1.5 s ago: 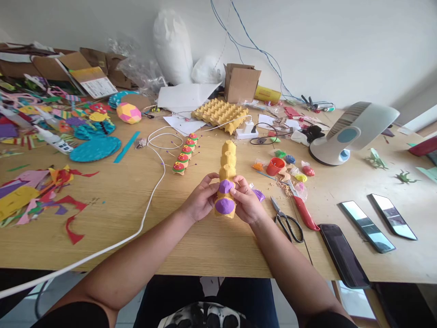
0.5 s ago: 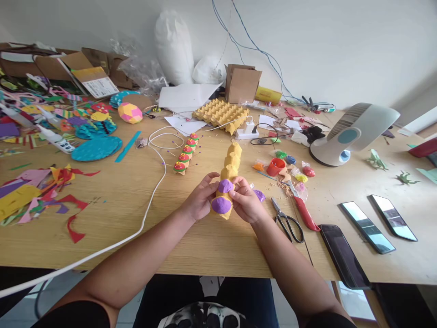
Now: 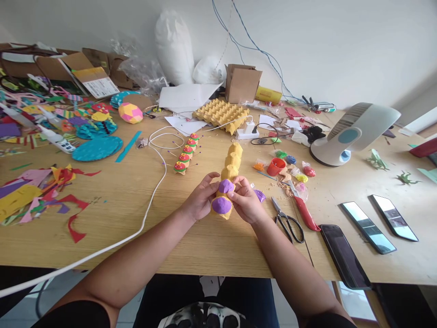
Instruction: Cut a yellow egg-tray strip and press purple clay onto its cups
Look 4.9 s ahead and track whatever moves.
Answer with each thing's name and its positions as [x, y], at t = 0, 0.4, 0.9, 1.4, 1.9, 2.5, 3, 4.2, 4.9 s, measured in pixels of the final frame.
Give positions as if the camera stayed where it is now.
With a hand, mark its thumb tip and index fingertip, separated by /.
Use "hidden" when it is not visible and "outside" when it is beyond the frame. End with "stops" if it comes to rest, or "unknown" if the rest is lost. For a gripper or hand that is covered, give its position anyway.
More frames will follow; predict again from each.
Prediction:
left hand: [221, 182]/[218, 176] [221, 181]/[216, 174] [224, 183]/[218, 176] [222, 181]/[216, 174] [219, 180]/[217, 173] [225, 188]/[218, 174] [227, 191]/[218, 174] [229, 193]/[219, 179] [230, 196]/[222, 180]
right hand: [229, 193]/[235, 184] [229, 189]/[233, 178] [225, 195]/[233, 183] [229, 193]/[231, 183] [232, 185]/[233, 180] [229, 187]/[231, 179] [231, 186]/[233, 177] [233, 185]/[238, 184] [236, 186]/[238, 183]

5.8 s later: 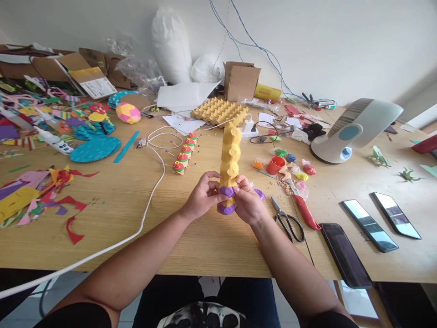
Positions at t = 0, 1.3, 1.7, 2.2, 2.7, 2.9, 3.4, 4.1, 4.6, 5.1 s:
left hand: [228, 196]/[220, 179] [223, 188]/[217, 180] [223, 189]/[215, 186] [224, 190]/[217, 186] [222, 185]/[219, 184] [223, 188]/[221, 183] [223, 190]/[222, 182] [221, 185]/[220, 181] [222, 188]/[215, 181] [220, 184]/[215, 179]
right hand: [234, 187]/[238, 182] [235, 184]/[236, 183] [229, 188]/[235, 186] [226, 191]/[234, 187] [227, 189]/[234, 185] [226, 191]/[233, 186] [225, 190]/[232, 186] [230, 186]/[234, 184] stops

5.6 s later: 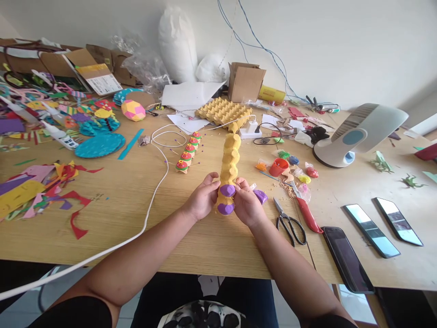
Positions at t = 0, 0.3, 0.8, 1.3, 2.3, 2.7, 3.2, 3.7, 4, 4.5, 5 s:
right hand: [236, 186]/[239, 183] [236, 186]/[239, 183] [236, 185]/[239, 184] [237, 185]/[240, 182] [237, 186]/[239, 183] [239, 184]/[241, 183] [237, 184]/[239, 183] [238, 183]/[237, 178] [234, 186]/[236, 179] [233, 186]/[231, 177] [232, 188]/[230, 176]

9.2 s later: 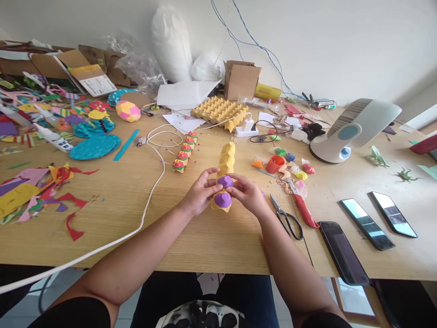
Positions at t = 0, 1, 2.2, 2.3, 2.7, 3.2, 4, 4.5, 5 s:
left hand: [222, 185]/[218, 172] [215, 174]/[223, 177] [219, 179]/[226, 184] stops
right hand: [226, 189]/[225, 176] [224, 189]/[223, 176] [230, 185]/[223, 187] [228, 186]/[223, 188] [226, 187]/[223, 188] [229, 186]/[225, 190] stops

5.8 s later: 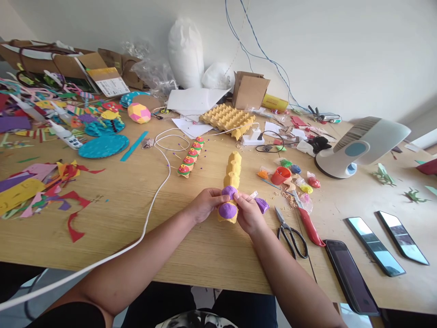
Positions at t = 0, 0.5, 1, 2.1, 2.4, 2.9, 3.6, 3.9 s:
left hand: [230, 197]/[232, 198] [229, 197]/[229, 200] [226, 187]/[234, 192] [228, 191]/[233, 197] [226, 190]/[235, 195] [229, 197]/[231, 199] [227, 195]/[233, 196] [228, 198]/[232, 200]

